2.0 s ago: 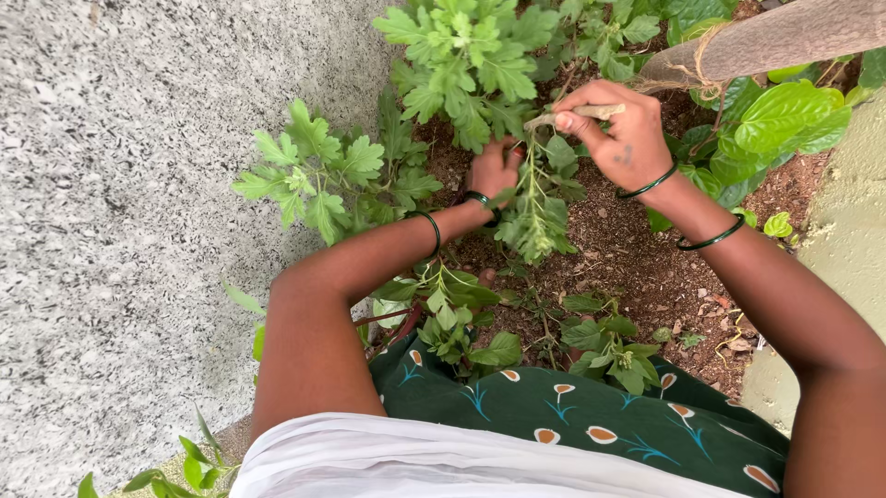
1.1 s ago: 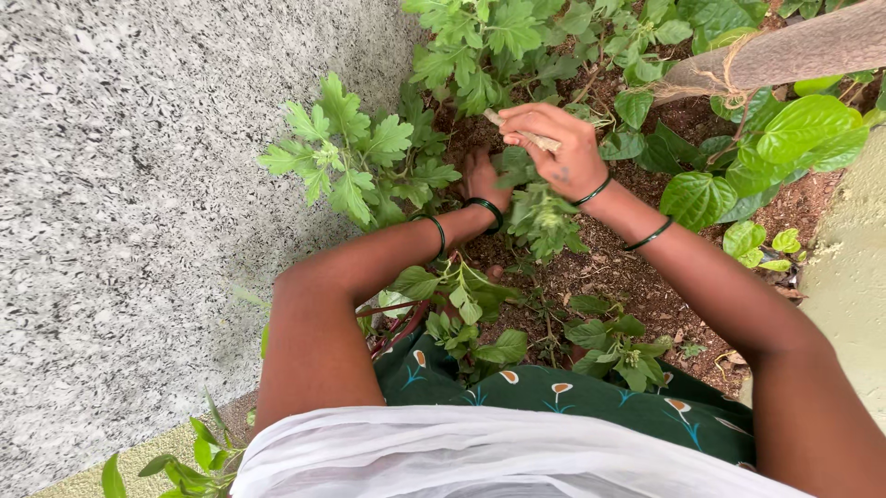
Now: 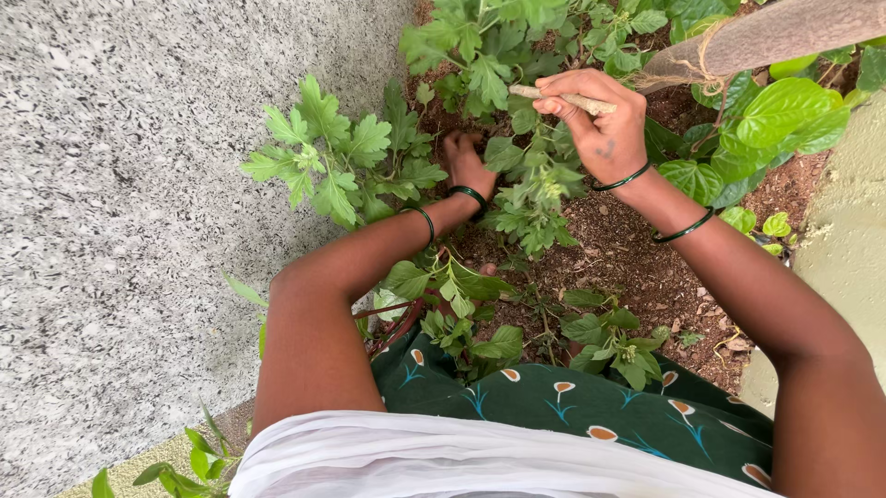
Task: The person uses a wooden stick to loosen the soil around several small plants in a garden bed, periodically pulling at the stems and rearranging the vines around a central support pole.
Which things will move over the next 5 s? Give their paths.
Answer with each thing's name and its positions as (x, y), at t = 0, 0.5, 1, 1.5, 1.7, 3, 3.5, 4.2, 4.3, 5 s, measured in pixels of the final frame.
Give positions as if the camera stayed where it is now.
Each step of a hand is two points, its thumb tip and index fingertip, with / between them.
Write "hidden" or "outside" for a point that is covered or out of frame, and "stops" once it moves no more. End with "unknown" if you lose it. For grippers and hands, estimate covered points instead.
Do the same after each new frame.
thin wooden stick: (556, 98) (566, 91) (565, 89) (570, 110) (575, 124) (600, 109) (629, 69) (600, 102) (594, 119) (692, 80)
left hand: (500, 155)/(477, 140) (471, 139)/(464, 115) (473, 160)/(456, 115) (474, 166)/(473, 140) (486, 159)/(493, 147) (506, 133)/(503, 131) (541, 135)/(554, 135) (566, 160)/(568, 155) (565, 160)/(568, 156) (553, 154)/(540, 155)
right hand: (548, 97)/(544, 93) (567, 91)/(565, 83) (566, 90)/(563, 82) (575, 102)/(575, 98) (587, 110)/(588, 109) (611, 87)/(623, 96) (640, 70)/(644, 71) (599, 119)/(598, 114) (588, 123)/(587, 119) (687, 81)/(692, 76)

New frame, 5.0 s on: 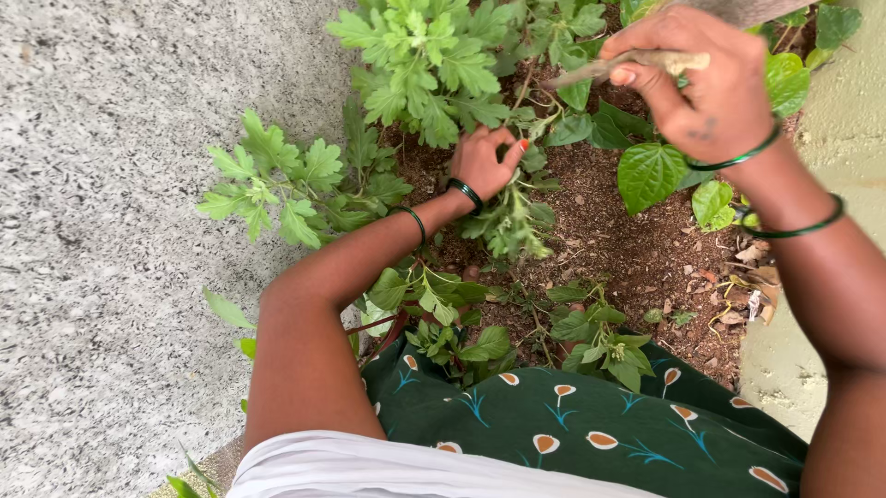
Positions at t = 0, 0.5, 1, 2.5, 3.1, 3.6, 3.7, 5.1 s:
thin wooden stick: (619, 64) (623, 102) (603, 69) (596, 13) (572, 47) (539, 69) (542, 62) (522, 67)
left hand: (518, 149)/(508, 152) (520, 122)/(515, 102) (546, 114)/(545, 91) (512, 100)/(498, 77) (477, 117)/(488, 102) (510, 139)/(499, 118) (510, 139)/(501, 122) (500, 162)/(492, 125)
right hand: (614, 65)/(618, 60) (607, 112)/(644, 92) (592, 76)/(614, 68) (577, 16)/(595, 11) (563, 51)/(574, 47) (538, 63)/(544, 61) (541, 57)/(544, 53) (503, 67)/(515, 71)

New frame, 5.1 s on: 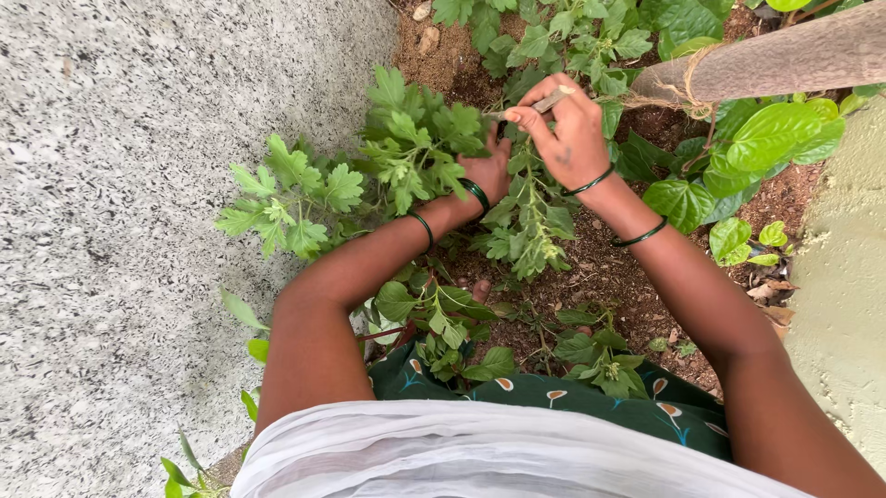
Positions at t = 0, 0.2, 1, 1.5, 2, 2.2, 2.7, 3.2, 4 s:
thin wooden stick: (529, 109) (534, 104) (514, 87) (521, 84) (515, 85) (506, 81) (478, 69) (549, 116) (850, 271)
left hand: (502, 179)/(498, 141) (500, 163)/(498, 147) (491, 165)/(489, 150) (496, 166)/(488, 149) (492, 129)/(488, 107) (469, 99)/(463, 85) (464, 135)/(452, 126) (471, 152)/(456, 127) (636, 231)/(614, 214)
right hand: (509, 109)/(522, 110) (515, 102)/(527, 107) (517, 98)/(528, 94) (521, 96)/(531, 91) (521, 106)/(524, 93) (516, 101)/(515, 86) (491, 94)/(484, 78) (546, 113)/(557, 110) (836, 260)/(863, 260)

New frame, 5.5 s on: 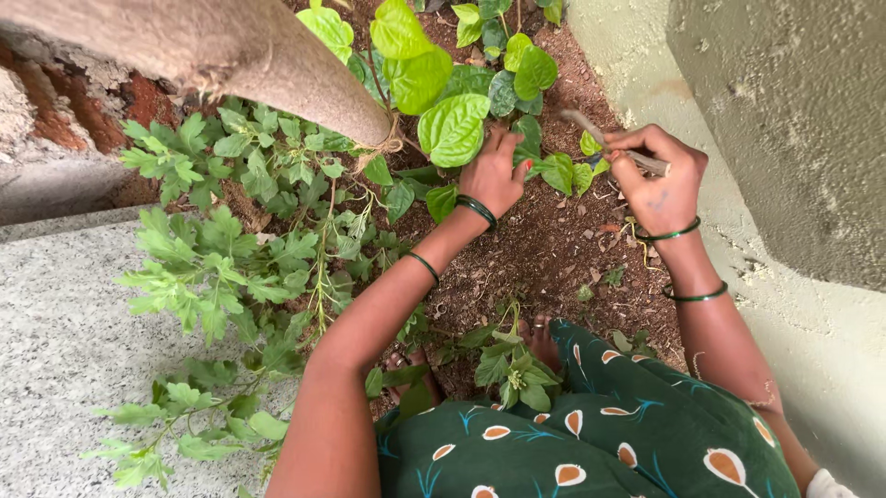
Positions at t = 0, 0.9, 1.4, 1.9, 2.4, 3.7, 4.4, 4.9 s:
thin wooden stick: (613, 145) (575, 73) (589, 89) (574, 43) (567, 68) (585, 110) (561, 162) (490, 224)
left hand: (525, 162)/(517, 135) (553, 145)/(543, 95) (542, 166)/(536, 145) (534, 158)/(531, 127) (531, 155)/(525, 124) (532, 167)/(525, 129) (498, 208)/(497, 184) (428, 183)/(426, 179)
right hand: (617, 147)/(616, 143) (586, 102)/(582, 90) (594, 112)/(592, 103) (583, 78)/(579, 70) (577, 88)/(575, 83) (590, 118)/(588, 113) (545, 244)/(554, 231) (558, 259)/(537, 256)

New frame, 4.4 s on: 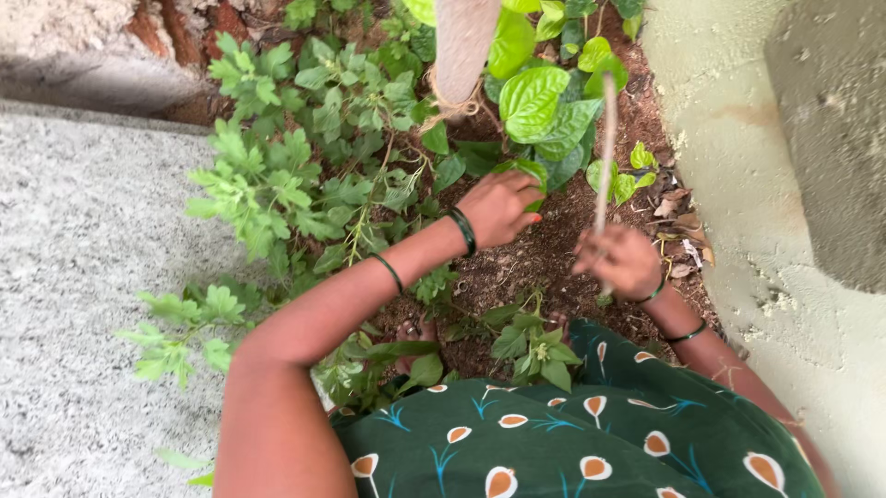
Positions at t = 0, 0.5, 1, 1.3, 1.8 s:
thin wooden stick: (605, 187) (516, 233) (490, 224) stops
left hand: (535, 217)/(539, 195) (472, 179)/(471, 175) (425, 94)/(409, 39) (445, 92)/(430, 25) (442, 98)/(440, 22)
right hand: (572, 261)/(583, 250) (574, 280)/(555, 273) (485, 141)/(483, 128) (464, 113)/(468, 84) (454, 96)/(456, 84)

